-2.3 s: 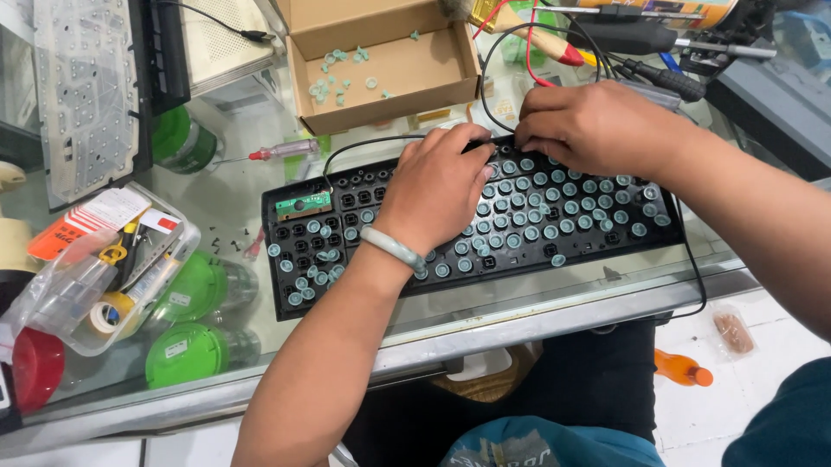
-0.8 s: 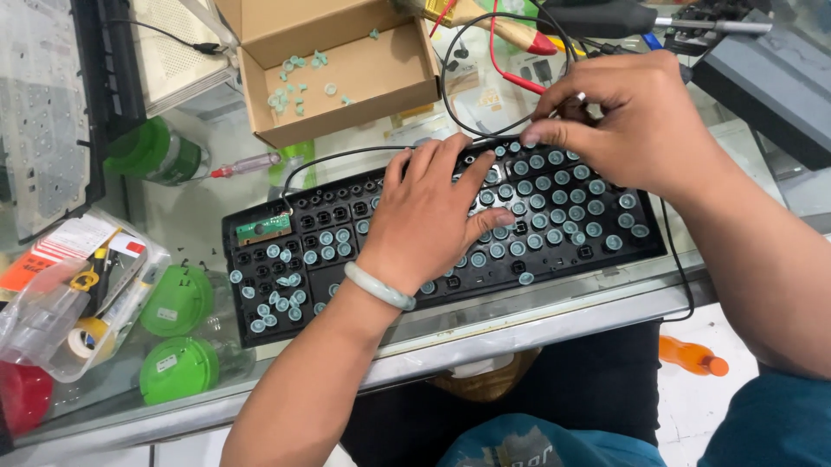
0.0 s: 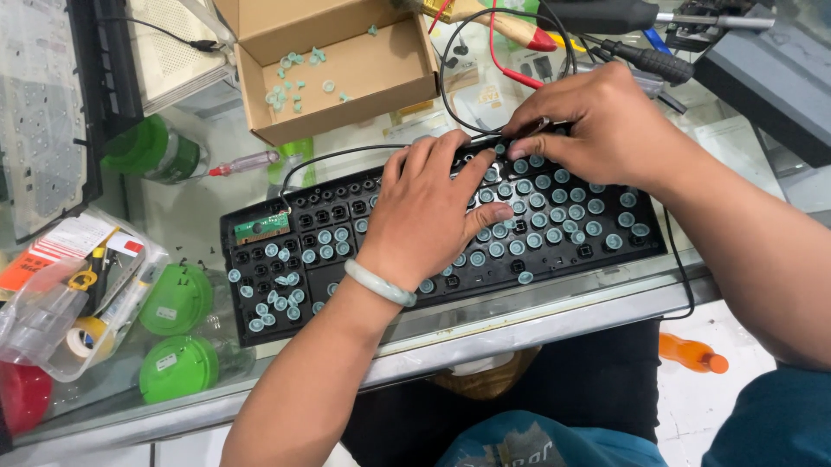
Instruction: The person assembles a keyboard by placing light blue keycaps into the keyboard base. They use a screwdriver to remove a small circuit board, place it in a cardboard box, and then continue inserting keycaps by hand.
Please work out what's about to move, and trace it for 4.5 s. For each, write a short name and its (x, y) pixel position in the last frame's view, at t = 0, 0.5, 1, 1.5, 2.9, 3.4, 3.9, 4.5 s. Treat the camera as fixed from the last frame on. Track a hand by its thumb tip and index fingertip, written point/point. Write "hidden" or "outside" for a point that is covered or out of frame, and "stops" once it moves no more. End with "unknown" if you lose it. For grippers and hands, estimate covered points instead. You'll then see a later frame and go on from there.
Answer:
metal tweezers: (543, 125) (538, 122) (517, 17) hidden (551, 119) (522, 19) (548, 65) (576, 116)
right hand: (506, 156)/(511, 135) (502, 148)/(512, 135) (467, 39)/(476, 37) unknown

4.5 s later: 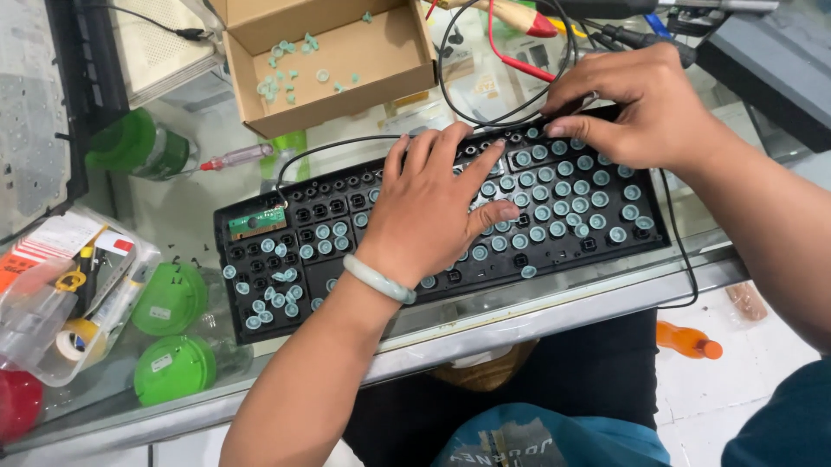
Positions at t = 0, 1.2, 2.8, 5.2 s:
left hand: (516, 209)/(497, 146) (522, 210)/(502, 141) (544, 194)/(527, 133) (572, 183)/(543, 126)
right hand: (542, 130)/(548, 114) (536, 115)/(549, 112) unknown

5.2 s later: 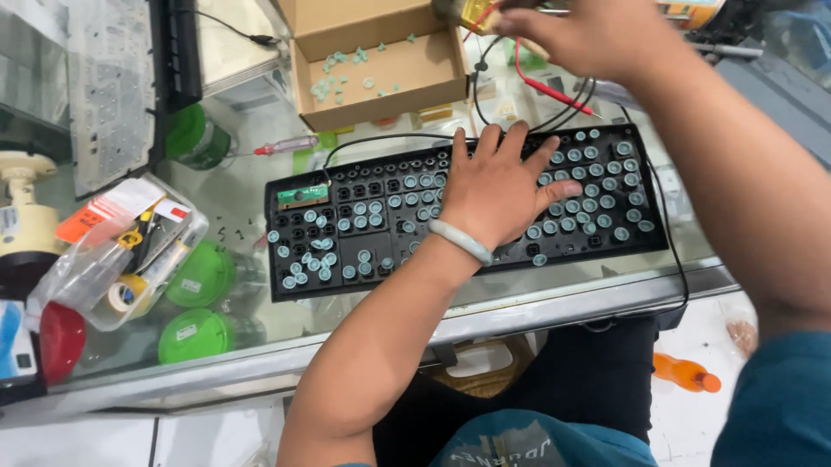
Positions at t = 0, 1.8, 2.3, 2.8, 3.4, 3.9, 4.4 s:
black keyboard base: (467, 211) (472, 213) (474, 212) (505, 206) (488, 213) (481, 211) (463, 212)
metal tweezers: hidden hidden (652, 81) (642, 103) (632, 107) (645, 54) hidden
left hand: (577, 186)/(554, 138) (587, 191)/(564, 145) (592, 189)/(575, 137) (597, 183)/(582, 140) (598, 185)/(586, 138) (599, 187)/(581, 136) (580, 177)/(554, 156)

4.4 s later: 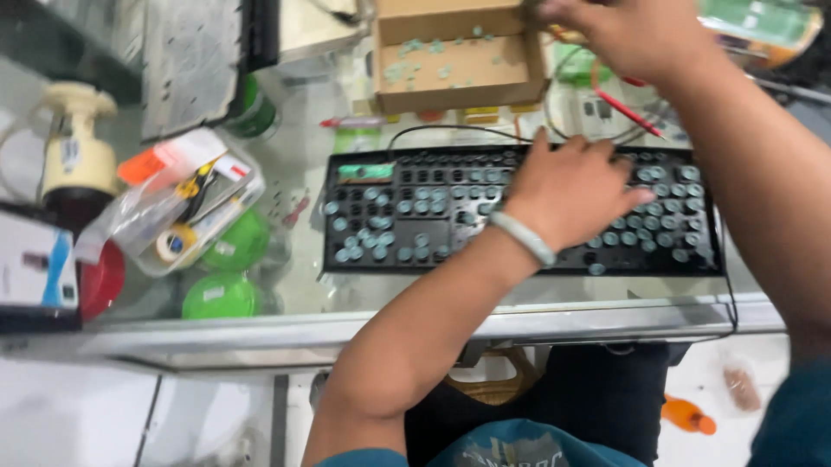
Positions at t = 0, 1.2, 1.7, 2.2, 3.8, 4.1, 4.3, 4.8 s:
black keyboard base: (522, 211) (497, 216) stops
metal tweezers: hidden (387, 191) (390, 195) (449, 13) hidden hidden (389, 233) (391, 237)
left hand: (652, 192)/(621, 170) (332, 211)/(322, 161) (331, 180)/(330, 156) (330, 210)/(330, 153) (361, 94)/(319, 61) (334, 93)/(313, 79) (323, 87)/(307, 71) (331, 94)/(316, 82)

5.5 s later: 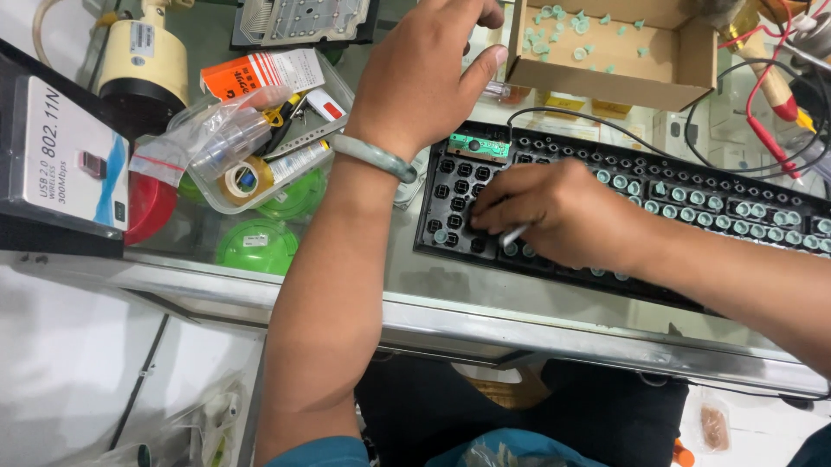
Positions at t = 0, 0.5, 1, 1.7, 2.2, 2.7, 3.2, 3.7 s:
metal tweezers: (513, 235) hidden hidden (457, 275) (475, 202) (621, 40) (669, 116) (669, 131)
bunch of light blue rubber domes: (478, 218) (577, 18) (558, 37) stops
left hand: (497, 52)/(489, 27) (496, 50)/(489, 28) (483, 39)/(475, 16) (498, 61)/(502, 31) (501, 72)/(507, 46) (496, 106)/(504, 87) (513, 144)/(523, 126) (497, 150)/(506, 135)
right hand: (518, 216)/(474, 225) (589, 12)/(583, 2) (559, 114)/(494, 91) (444, 235)/(445, 240) (513, 174)/(491, 166) (594, 69)/(609, 52) (647, 135)/(679, 105) (585, 223)/(506, 211)

